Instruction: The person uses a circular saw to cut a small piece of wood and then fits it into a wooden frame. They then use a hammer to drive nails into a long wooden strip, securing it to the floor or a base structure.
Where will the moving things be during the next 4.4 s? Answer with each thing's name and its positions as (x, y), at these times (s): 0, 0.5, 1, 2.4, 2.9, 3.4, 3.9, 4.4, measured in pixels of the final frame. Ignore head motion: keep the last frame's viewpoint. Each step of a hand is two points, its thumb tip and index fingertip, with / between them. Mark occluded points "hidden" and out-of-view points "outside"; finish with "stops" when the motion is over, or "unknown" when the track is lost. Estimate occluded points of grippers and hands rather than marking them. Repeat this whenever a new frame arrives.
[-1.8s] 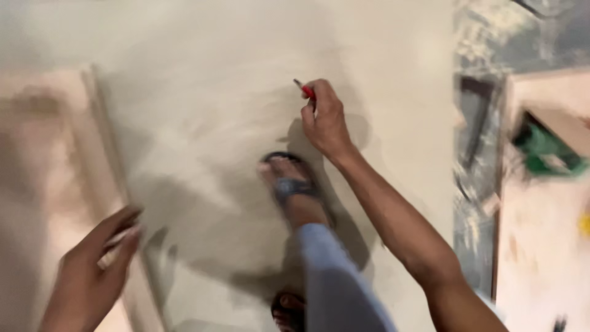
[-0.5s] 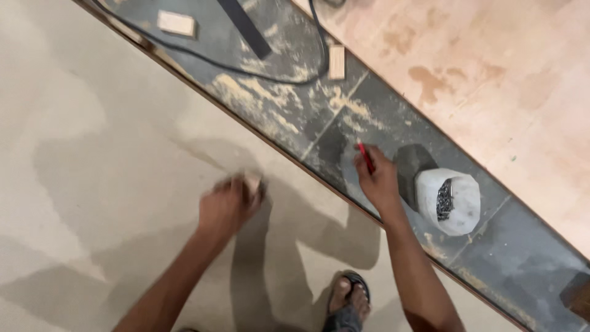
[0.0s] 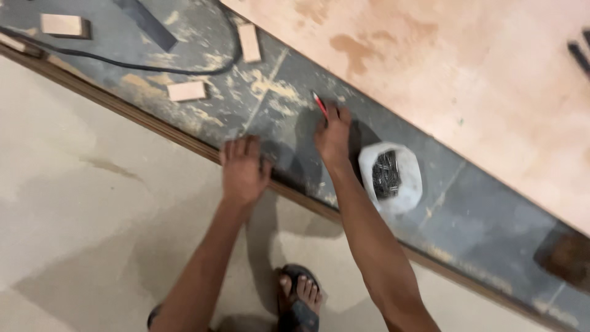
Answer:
white plastic nail container: (391, 177) (391, 177) (335, 168) hidden hidden hidden (46, 200) (46, 200)
ball-peen hammer with wooden handle: hidden hidden hidden outside outside outside (348, 211) (206, 221)
left hand: (267, 158)/(256, 135) (240, 172)/(246, 162) outside (544, 197)/(547, 173) (475, 158)/(472, 148) (460, 179)/(451, 170) (361, 196)/(320, 176) (253, 195)/(215, 186)
right hand: (324, 120)/(327, 99) (417, 192)/(438, 176) (385, 216)/(381, 206) (520, 202)/(525, 192) outside (581, 201)/(576, 197) (345, 263)/(335, 235) (296, 208)/(294, 201)

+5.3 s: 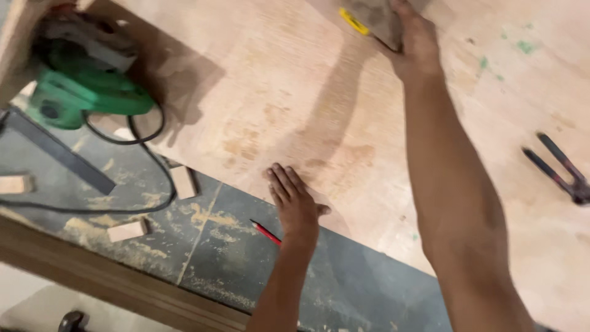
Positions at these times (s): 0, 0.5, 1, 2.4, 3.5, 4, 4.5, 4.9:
ball-peen hammer with wooden handle: (74, 323) (74, 323) (74, 323) outside outside stops
small brown rectangular board: (376, 18) (393, 173) outside hidden hidden hidden outside outside
left hand: (329, 205)/(286, 165) (301, 217)/(273, 186) outside outside outside outside unknown
right hand: (399, 0)/outside (403, 182)/(398, 156) outside/(226, 321) outside outside outside outside outside

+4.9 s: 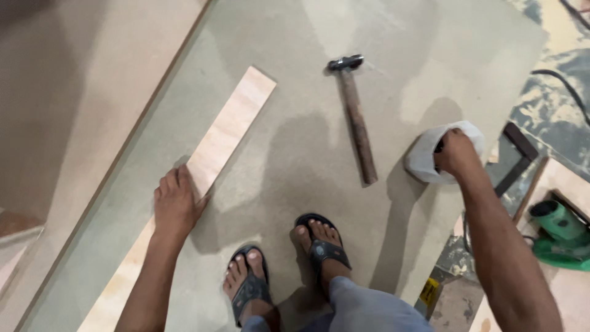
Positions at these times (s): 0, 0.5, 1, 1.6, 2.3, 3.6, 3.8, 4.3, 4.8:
ball-peen hammer with wooden handle: (356, 120) (356, 120) (356, 120) (356, 120) (338, 118) (323, 132) (323, 131) (323, 131) (284, 116)
long plywood strip: (171, 217) (161, 224) stops
small bunch of steel nails: hidden (443, 148) (478, 153) (287, 161) stops
steel nail: hidden hidden hidden hidden hidden (173, 85) (170, 59) (165, 21) (159, 18)
left hand: (209, 197)/(182, 166) (222, 177)/(195, 144) (246, 168)/(236, 143) (249, 174)/(248, 167) (221, 156)/(211, 136) (227, 104)/(226, 99) (223, 91)/(222, 87) (226, 81)/(223, 77) (227, 83)/(224, 77)
right hand: (440, 155)/(446, 142) (440, 149)/(442, 143) (489, 159)/(485, 152) (294, 154)/(292, 147) (327, 128)/(337, 112) (307, 124)/(303, 134) (307, 123)/(303, 132) (305, 120)/(300, 128) (271, 123)/(276, 110)

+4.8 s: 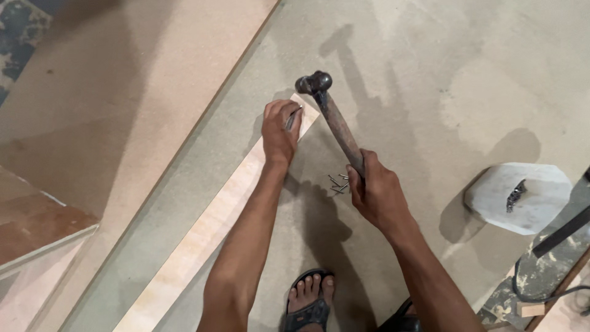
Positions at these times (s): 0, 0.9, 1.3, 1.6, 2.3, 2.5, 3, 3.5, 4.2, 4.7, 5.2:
ball-peen hammer with wooden handle: (347, 143) (367, 151) (364, 139) (338, 161) (352, 163) (371, 167) (381, 172) (361, 164) (286, 211) (278, 219) (278, 218)
long plywood strip: (210, 226) (210, 226) (210, 226) (210, 226) (196, 242) (207, 222) (232, 184) stops
steel nail: hidden hidden hidden hidden hidden hidden hidden (318, 190) (234, 200) (223, 191) (227, 194)
left hand: (300, 113)/(299, 107) (300, 112)/(298, 107) (296, 123)/(294, 115) (285, 180)/(273, 161) (280, 177)/(270, 157) (295, 155)/(286, 136) (326, 195)/(327, 190) (302, 209)/(307, 199) (211, 239)/(206, 235) (207, 230)/(202, 227) (209, 232)/(203, 231)
right hand: (350, 170)/(358, 155) (353, 171)/(363, 161) (362, 175)/(369, 163) (341, 182)/(350, 174) (345, 185)/(353, 182) (362, 184)/(364, 187) (372, 187)/(373, 194) (349, 183)/(352, 189) (268, 239)/(273, 240) (264, 246)/(270, 250) (264, 245)/(270, 248)

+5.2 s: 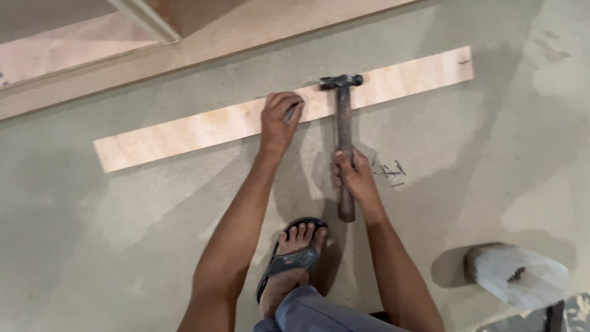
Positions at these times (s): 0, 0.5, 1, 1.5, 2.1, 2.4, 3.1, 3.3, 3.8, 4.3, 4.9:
ball-peen hammer with wooden handle: (345, 146) (346, 146) (347, 145) (350, 142) (357, 135) (342, 140) (411, 164) (334, 145) (426, 138) (475, 147) (434, 145)
long plywood strip: (287, 110) (287, 110) (287, 110) (287, 110) (287, 110) (287, 110) (287, 110) (287, 110) (288, 105) (396, 76) (396, 76)
steel nail: (301, 102) (302, 101) (300, 100) (301, 101) (300, 103) (299, 101) (417, 69) stops
left hand: (303, 105)/(300, 99) (303, 105)/(302, 98) (303, 105)/(302, 100) (303, 106)/(302, 99) (301, 105)/(299, 99) (302, 106)/(300, 99) (277, 147)/(278, 124) (278, 146)/(280, 121) (250, 140)/(243, 110) (391, 165)/(397, 164) (362, 130)/(366, 129)
right hand: (337, 150)/(336, 158) (339, 150)/(337, 158) (340, 151)/(339, 158) (345, 151)/(347, 155) (354, 164)/(365, 153) (346, 161)/(356, 156) (372, 176)/(377, 165) (342, 166)/(350, 157) (412, 153)/(411, 159) (456, 157)/(451, 162) (417, 153)/(412, 158)

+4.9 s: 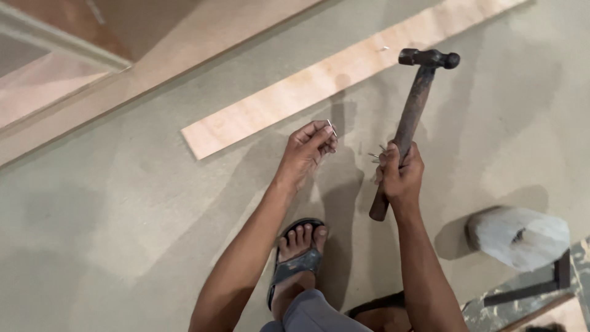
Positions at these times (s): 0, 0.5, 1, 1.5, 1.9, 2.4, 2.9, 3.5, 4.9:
ball-peen hammer with wooden handle: (406, 134) (292, 152) (262, 161) (372, 128) (427, 138) (325, 153) (246, 167) (243, 166) (228, 183)
steel nail: (332, 128) (199, 150) (165, 148) hidden hidden hidden hidden hidden hidden
steel nail: hidden hidden hidden hidden (365, 152) (226, 169) (158, 163) (170, 152) hidden
left hand: (331, 131)/(336, 129) (201, 155)/(199, 149) (172, 152)/(166, 149) (329, 179)/(330, 171) (354, 149)/(363, 144) (223, 171)/(227, 166) (158, 169)/(158, 164) (172, 156)/(166, 151) (180, 187)/(167, 176)
right hand: (390, 144)/(388, 150) (285, 164)/(288, 167) (259, 174)/(263, 178) (361, 145)/(360, 149) (415, 147)/(412, 154) (317, 162)/(316, 166) (241, 181)/(245, 182) (240, 181)/(247, 180) (223, 205)/(229, 192)

